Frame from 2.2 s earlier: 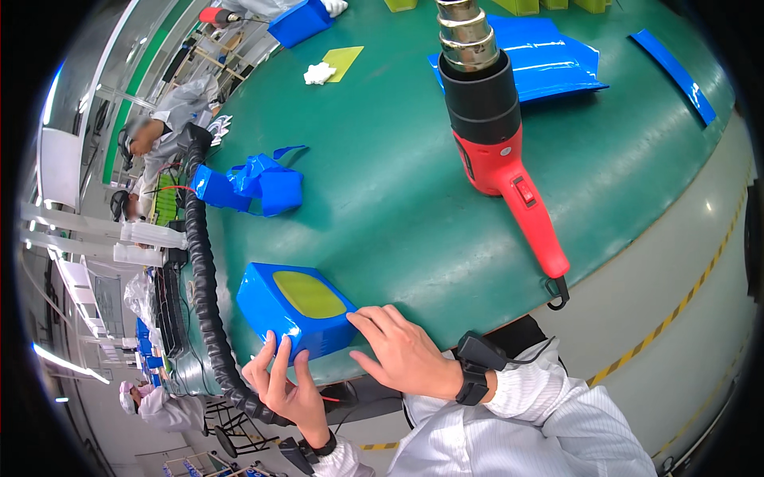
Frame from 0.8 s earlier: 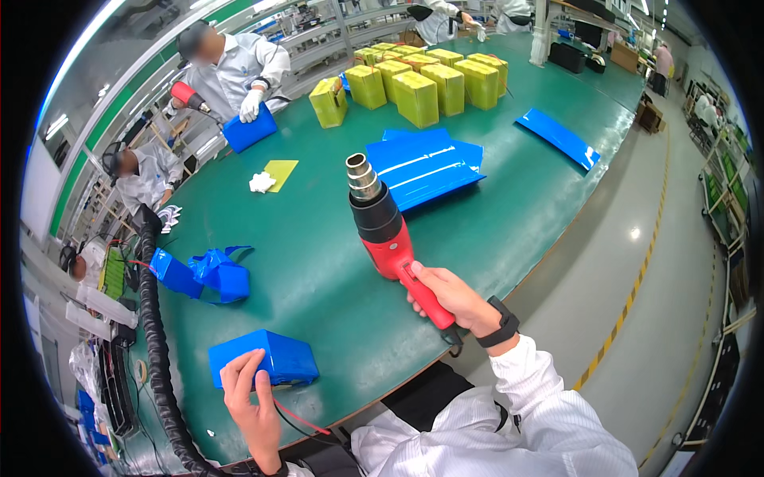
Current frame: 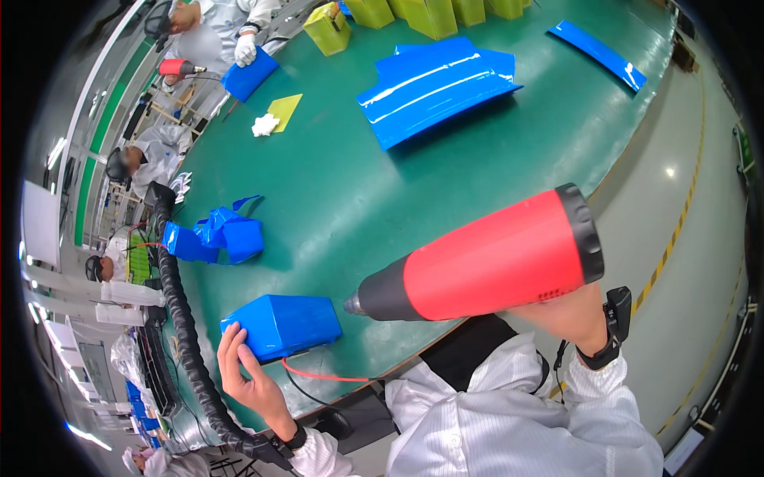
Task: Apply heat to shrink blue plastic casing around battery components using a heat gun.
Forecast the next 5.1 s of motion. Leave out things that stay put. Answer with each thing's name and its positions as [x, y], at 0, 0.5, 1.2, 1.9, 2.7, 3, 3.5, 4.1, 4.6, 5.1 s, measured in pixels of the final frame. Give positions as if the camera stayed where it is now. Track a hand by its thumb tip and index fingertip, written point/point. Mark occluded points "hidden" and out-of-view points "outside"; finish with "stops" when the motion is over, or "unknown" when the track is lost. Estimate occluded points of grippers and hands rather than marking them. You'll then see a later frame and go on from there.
red and black heat gun: [489, 262] [468, 263] [469, 267] [470, 267] [539, 194] [537, 171] [325, 103] [270, 146] [229, 187] [223, 159]
blue-wrapped battery pack with wires: [283, 327] [281, 330] [280, 330] [276, 333] [291, 340] [300, 331] [327, 322] stops
left hand: [238, 347]/[240, 332] [234, 351]/[236, 337] [235, 355]/[227, 334] [222, 358]/[213, 333] [291, 383]/[245, 367] [349, 381]/[286, 383] [428, 384]/[369, 377] [420, 387]/[380, 376] [414, 387]/[357, 369] [416, 385]/[364, 364]
right hand: [497, 294]/[513, 251] [479, 296]/[494, 253] [475, 301]/[491, 261] [478, 305]/[495, 264] [550, 239]/[571, 197] [573, 215]/[598, 149] [332, 231]/[231, 89] [270, 322]/[137, 203] [232, 354]/[120, 282] [252, 357]/[112, 276]

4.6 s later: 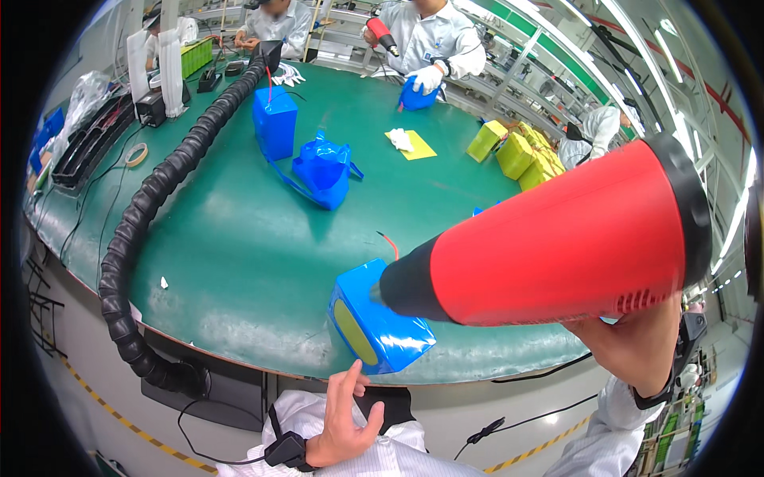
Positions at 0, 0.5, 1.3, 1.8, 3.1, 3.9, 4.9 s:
red and black heat gun: [555, 248] [571, 244] [585, 259] [596, 286] [577, 236] [562, 249] [553, 234]
blue-wrapped battery pack with wires: [378, 318] [378, 318] [378, 318] [377, 316] [356, 305] [353, 291] [349, 292]
left hand: [379, 408]/[358, 364] [379, 407]/[360, 365] [379, 409]/[364, 369] [376, 400]/[357, 359] [330, 355]/[324, 318] [346, 348]/[291, 291] [344, 346]/[288, 293]
right hand: [556, 308]/[585, 251] [565, 315]/[591, 250] [578, 312]/[613, 288] [591, 337]/[625, 294] [564, 304]/[592, 254] [573, 295]/[600, 254] [558, 287]/[584, 250]

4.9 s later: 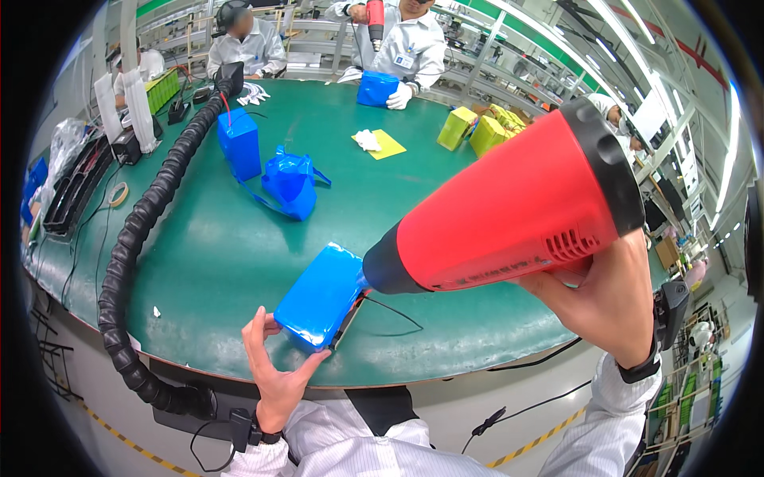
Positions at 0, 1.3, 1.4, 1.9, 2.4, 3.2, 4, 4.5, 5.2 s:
red and black heat gun: [501, 215] [520, 292] [512, 299] [476, 362] [453, 399] [433, 404] [419, 391] [416, 388] [425, 390]
blue-wrapped battery pack with wires: [322, 298] [318, 266] [318, 266] [318, 266] [318, 266] [319, 270] [321, 271] [316, 270] [312, 269]
left hand: [326, 352]/[261, 306] [266, 316]/[245, 283] [259, 316]/[240, 284] [255, 316]/[238, 284] [246, 312]/[229, 280] [284, 303]/[274, 271] [299, 318]/[281, 267] [297, 319]/[266, 266] [306, 328]/[249, 276]
right hand: [516, 271]/[541, 226] [516, 331]/[535, 309] [502, 342]/[527, 316] [481, 390]/[491, 370] [474, 389]/[482, 379] [458, 402]/[464, 385] [441, 400]/[451, 381] [441, 399]/[450, 381] [430, 421]/[454, 401]

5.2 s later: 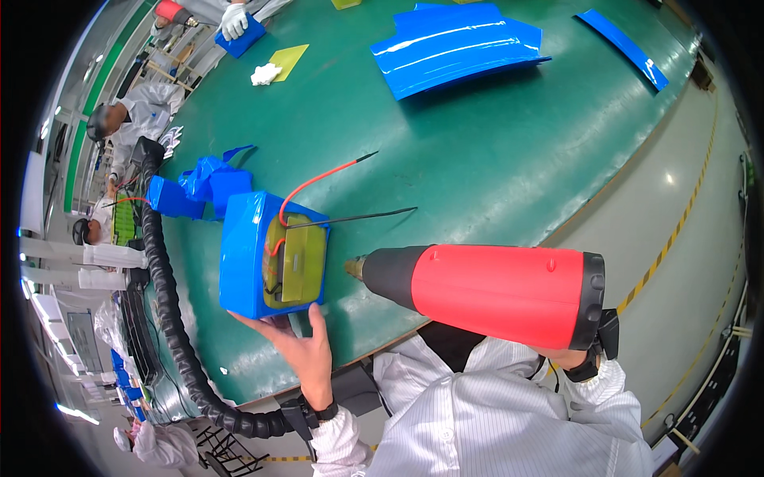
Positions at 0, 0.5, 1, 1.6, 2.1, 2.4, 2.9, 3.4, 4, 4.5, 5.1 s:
red and black heat gun: [489, 292] [499, 280] [585, 212] [565, 219] [480, 232] [487, 232] [473, 244] [471, 255] [458, 283] [478, 275] [481, 271]
blue-wrapped battery pack with wires: [272, 254] [271, 256] [271, 261] [265, 261] [269, 263] [273, 263] [272, 264] [273, 263] [270, 262] [260, 261] [257, 262]
left hand: [314, 307]/[230, 309] [293, 308]/[204, 318] [264, 297]/[233, 240] [321, 323]/[322, 308] [304, 355]/[301, 343] [272, 353]/[283, 330] [272, 353]/[284, 326] [280, 350]/[288, 326] [280, 347]/[286, 327] [278, 350]/[289, 329] [319, 349]/[322, 332]
right hand: [511, 330]/[531, 292] [517, 308]/[531, 276] [581, 250]/[596, 228] [568, 255]/[585, 227] [493, 271]/[512, 240] [492, 272]/[511, 240] [485, 284]/[505, 257] [480, 292]/[501, 268] [493, 309]/[510, 299] [495, 307]/[506, 271] [504, 299]/[523, 263]

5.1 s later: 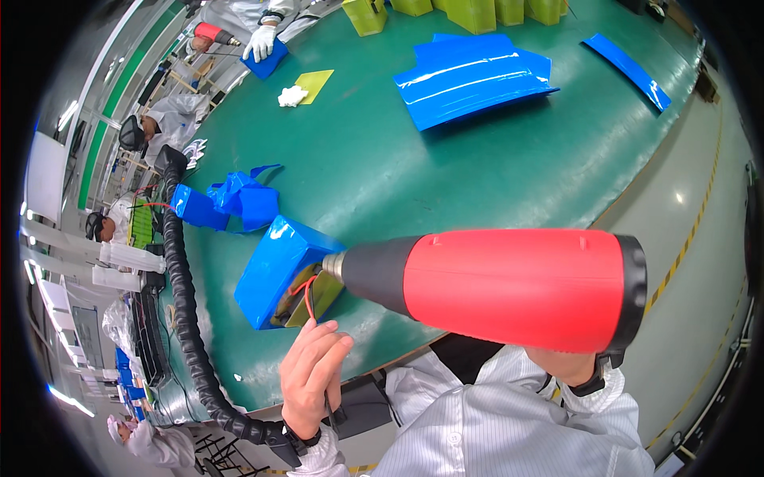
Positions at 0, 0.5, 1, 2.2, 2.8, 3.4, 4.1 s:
red and black heat gun: [495, 286] [503, 307] [507, 278] [476, 291] [568, 175] [487, 309] [480, 314]
left hand: [341, 355]/[347, 338] [358, 355]/[365, 338] [354, 362]/[363, 349] [327, 342]/[327, 328] [355, 283]/[295, 262] [308, 323]/[315, 321] [295, 327]/[303, 316]
right hand: [516, 311]/[533, 278] [522, 315]/[534, 278] [533, 322]/[545, 285] [497, 317]/[515, 302] [576, 213]/[558, 226] [517, 331]/[525, 302] [511, 341]/[522, 308]

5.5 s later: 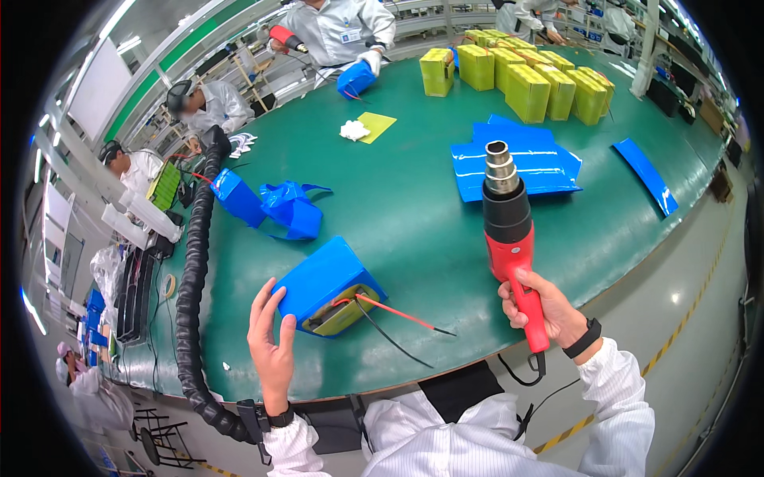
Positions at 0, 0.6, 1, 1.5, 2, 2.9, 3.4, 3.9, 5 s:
red and black heat gun: [511, 238] [542, 217] [540, 214] [539, 220] stops
blue-wrapped battery pack with wires: [327, 287] [329, 287] [335, 287] [345, 293] [333, 293] [331, 293] [339, 292] [335, 278] [340, 318]
left hand: [290, 315]/[282, 290] [305, 316]/[290, 270] [327, 302]/[341, 269] [306, 316]/[340, 308] [264, 296]/[274, 287] [281, 336]/[298, 327] [290, 327]/[283, 284] [272, 255]/[296, 246] [286, 340]/[295, 318]
right hand: [517, 269]/[510, 294] [545, 240]/[533, 264] [548, 240]/[538, 258] [469, 309]/[475, 296] [364, 314]/[371, 278] [388, 341]/[396, 313] [373, 279]/[355, 247] [334, 226]/[330, 219] [411, 305]/[406, 289]

